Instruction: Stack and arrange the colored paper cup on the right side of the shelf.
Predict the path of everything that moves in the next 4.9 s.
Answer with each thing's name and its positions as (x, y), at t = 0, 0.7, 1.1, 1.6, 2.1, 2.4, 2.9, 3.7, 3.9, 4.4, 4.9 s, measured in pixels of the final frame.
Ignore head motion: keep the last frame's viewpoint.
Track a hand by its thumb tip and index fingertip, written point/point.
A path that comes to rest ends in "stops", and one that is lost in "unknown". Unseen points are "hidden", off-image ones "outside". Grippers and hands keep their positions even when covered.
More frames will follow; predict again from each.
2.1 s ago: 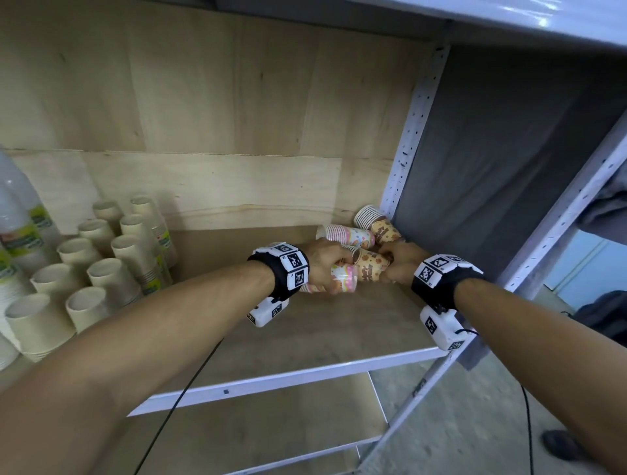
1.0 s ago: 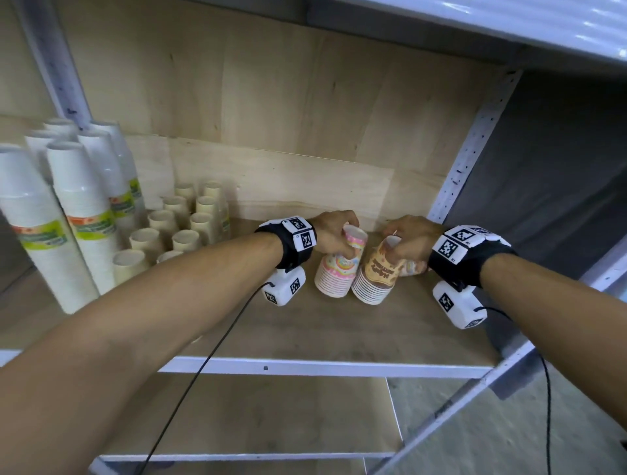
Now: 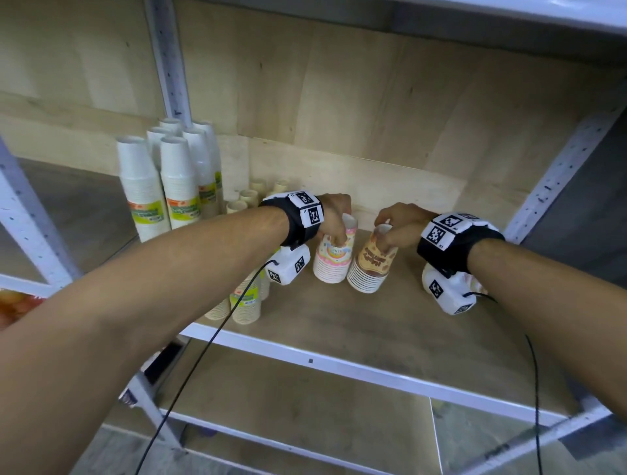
pink patterned paper cup stack: (334, 252) (320, 260) (323, 245) stops
brown patterned paper cup stack: (372, 261) (355, 266) (351, 243) stops
pink patterned paper cup stack: (429, 279) (429, 279) (429, 279) (429, 279) (472, 272) (473, 273) (468, 273) (465, 243) (461, 248) (459, 257) (462, 261)
brown patterned paper cup stack: (493, 255) (493, 255) (493, 255) (493, 255) (490, 253) (485, 253) (485, 255) (487, 258) (481, 265) (477, 272) (476, 275)
left hand: (340, 243)/(346, 217) (327, 246)/(331, 220) (347, 224)/(355, 201) (434, 235)/(444, 215) (478, 281)/(481, 253) (463, 294)/(465, 270) (451, 291)/(453, 272) (452, 267)/(442, 233) (450, 272)/(437, 237) (446, 273)/(437, 239) (455, 259)/(456, 239)
right hand: (379, 242)/(374, 229) (356, 253)/(354, 235) (379, 217)/(390, 214) (480, 232)/(493, 229) (492, 259)/(504, 264) (500, 269)/(506, 263) (491, 273)/(497, 266) (492, 247)/(497, 239) (482, 251)/(482, 242) (476, 253)/(472, 240) (480, 259)/(470, 241)

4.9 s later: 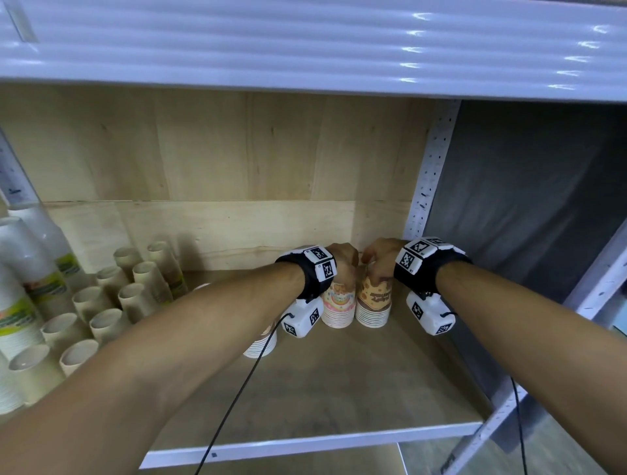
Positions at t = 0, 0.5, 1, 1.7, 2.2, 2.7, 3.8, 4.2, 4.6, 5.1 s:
pink patterned paper cup stack: (207, 311) (207, 311) (207, 311) (207, 311) (207, 311) (207, 311) (250, 297) (295, 277) (322, 277) (326, 281)
brown patterned paper cup stack: (261, 344) (261, 344) (261, 344) (261, 344) (261, 344) (261, 344) (289, 298) (339, 274) (356, 277) (357, 278)
pink patterned paper cup stack: (339, 301) (335, 277) (324, 251) (324, 250) (315, 266) stops
brown patterned paper cup stack: (374, 299) (366, 278) (350, 254) (350, 252) (352, 264) stops
left hand: (352, 287)/(353, 264) (342, 262)/(344, 246) (328, 245)/(330, 228) (331, 239)/(327, 220) (290, 238)/(290, 224) (228, 291)/(230, 272) (261, 264)/(258, 255) (307, 251)/(300, 241) (332, 254)/(327, 245) (341, 262)/(333, 255)
right hand: (374, 282)/(365, 263) (365, 259)/(359, 245) (351, 242)/(351, 236) (345, 237)/(346, 235) (315, 228)/(317, 217) (240, 286)/(253, 274) (286, 280)/(284, 266) (336, 258)/(335, 248) (353, 262)/(346, 253) (353, 258)/(350, 253)

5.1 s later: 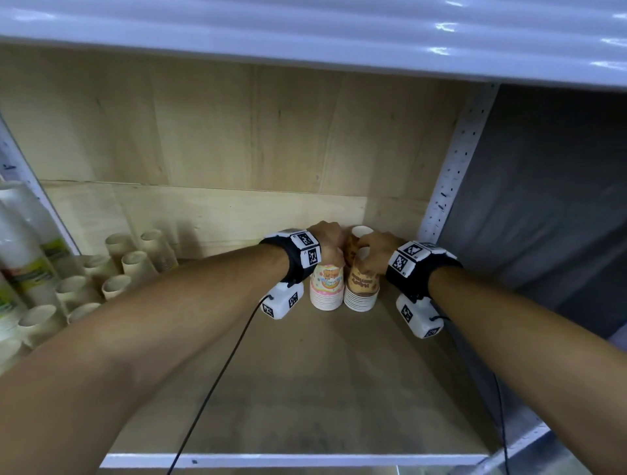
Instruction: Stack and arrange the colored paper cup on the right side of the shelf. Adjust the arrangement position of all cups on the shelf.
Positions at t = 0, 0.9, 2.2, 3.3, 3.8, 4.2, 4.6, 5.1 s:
pink patterned paper cup stack: (327, 285) (283, 301) stops
brown patterned paper cup stack: (362, 284) (319, 305) stops
beige paper cup stack with label: (31, 424) (31, 424) outside (102, 323) (156, 283) (185, 262) (206, 246) (140, 269)
beige paper cup stack with label: (82, 410) (82, 410) (27, 434) (197, 304) (239, 255) (238, 249) (237, 247) (218, 246)
left hand: (346, 265)/(338, 255) (232, 240)/(231, 222) (3, 383)/(37, 352) (165, 252)/(180, 241) unknown
right hand: (359, 261)/(356, 255) (244, 245)/(257, 227) (23, 386)/(49, 358) (211, 262)/(211, 249) (252, 226)/(253, 217) (246, 228)/(249, 219) (247, 220)/(248, 212) (223, 209)/(230, 191)

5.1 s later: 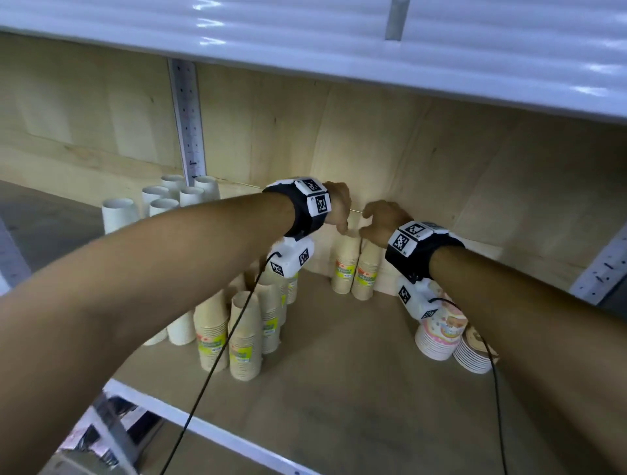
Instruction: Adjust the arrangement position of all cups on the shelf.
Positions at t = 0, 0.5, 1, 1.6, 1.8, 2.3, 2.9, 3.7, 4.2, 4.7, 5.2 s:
beige paper cup stack with label: (212, 333) (212, 333) (192, 349) (190, 357) (191, 367) (264, 347) (327, 284) (341, 275) (339, 275) (332, 292) (332, 292)
beige paper cup stack with label: (245, 336) (245, 336) (235, 350) (232, 358) (250, 360) (323, 336) (385, 301) (387, 277) (387, 275) (382, 281) (382, 281)
left hand: (348, 228)/(341, 215) (250, 250)/(259, 237) (212, 307)/(223, 293) (212, 311)/(226, 294) (220, 310)/(233, 297) (289, 286)/(298, 276) (339, 256)/(347, 246) (348, 252)/(354, 246) (352, 256)/(355, 240) (329, 235)/(330, 214) (257, 255)/(263, 246)
right hand: (359, 230)/(365, 215) (265, 255)/(272, 237) (232, 306)/(245, 298) (229, 322)/(242, 305) (246, 320)/(254, 304) (325, 299)/(330, 285) (389, 273)/(392, 264) (392, 256)/(396, 251) (396, 252)/(396, 245) (376, 238)/(383, 232) (288, 258)/(293, 257)

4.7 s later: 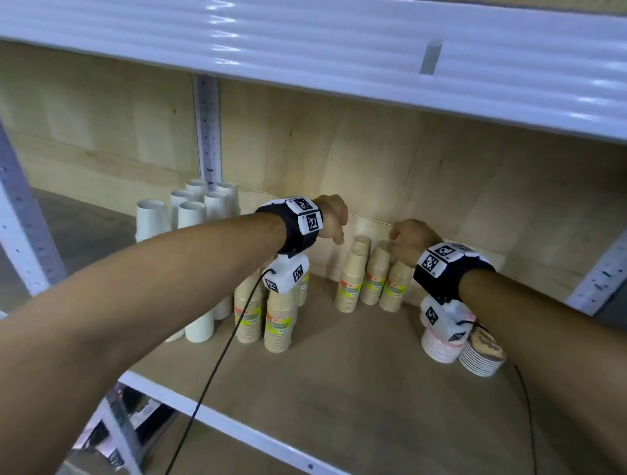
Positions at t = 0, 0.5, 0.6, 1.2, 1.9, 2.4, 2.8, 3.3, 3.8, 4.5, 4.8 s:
beige paper cup stack with label: (249, 311) (249, 311) (249, 311) (237, 318) (287, 319) (357, 301) (377, 284) (376, 287) (377, 287) (384, 323) (384, 323)
beige paper cup stack with label: (279, 319) (279, 319) (279, 319) (275, 321) (327, 328) (389, 317) (401, 303) (400, 296) (401, 294) (374, 307) (374, 307)
left hand: (342, 239)/(342, 220) (276, 256)/(280, 248) (270, 265)/(270, 259) (253, 280)/(262, 269) (307, 279)/(315, 268) (370, 268)/(377, 259) (386, 262)/(392, 254) (387, 260)/(390, 255) (386, 259)/(393, 259) (331, 236)/(339, 215) (285, 244)/(295, 225)
right hand: (386, 244)/(392, 239) (305, 260)/(309, 259) (287, 268)/(297, 267) (271, 292)/(284, 285) (330, 290)/(345, 284) (395, 282)/(402, 278) (407, 273)/(413, 271) (405, 266)/(402, 263) (401, 266)/(396, 266) (352, 238)/(359, 214) (299, 244)/(304, 225)

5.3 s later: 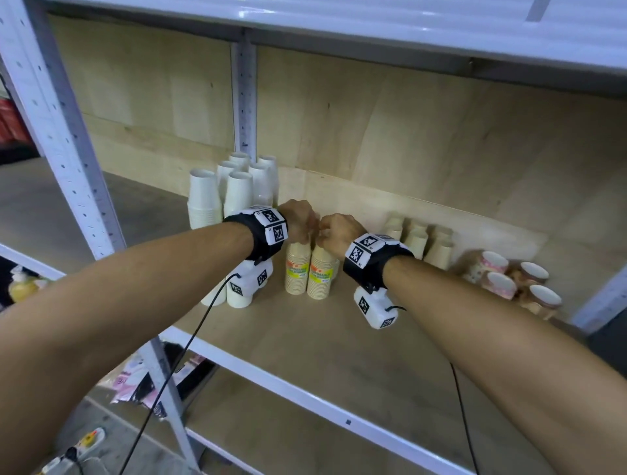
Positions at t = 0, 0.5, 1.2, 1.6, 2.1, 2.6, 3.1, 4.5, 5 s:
beige paper cup stack with label: (297, 267) (299, 267) (363, 268) (385, 270) (390, 272) (384, 274) (384, 274) (384, 274) hidden
beige paper cup stack with label: (320, 272) (322, 273) (385, 276) (406, 279) (407, 282) (408, 280) (400, 292) hidden hidden
beige paper cup stack with label: hidden hidden hidden hidden hidden hidden (309, 251) (314, 260) (357, 283)
beige paper cup stack with label: (337, 247) (337, 247) (337, 247) (337, 247) (337, 247) (337, 247) (337, 247) (343, 268) (393, 301)
left hand: (307, 238)/(310, 226) (306, 239)/(309, 229) (368, 240)/(375, 228) (389, 244)/(394, 234) (395, 247)/(397, 241) (399, 233)/(398, 221) (338, 205)/(339, 191) (327, 229)/(329, 224) (375, 255)/(375, 248)
right hand: (318, 235)/(317, 238) (322, 238)/(321, 238) (390, 244)/(388, 235) (412, 246)/(410, 243) (410, 250)/(410, 250) (409, 236)/(411, 235) (367, 222)/(368, 212) (343, 234)/(343, 223) (396, 264)/(396, 256)

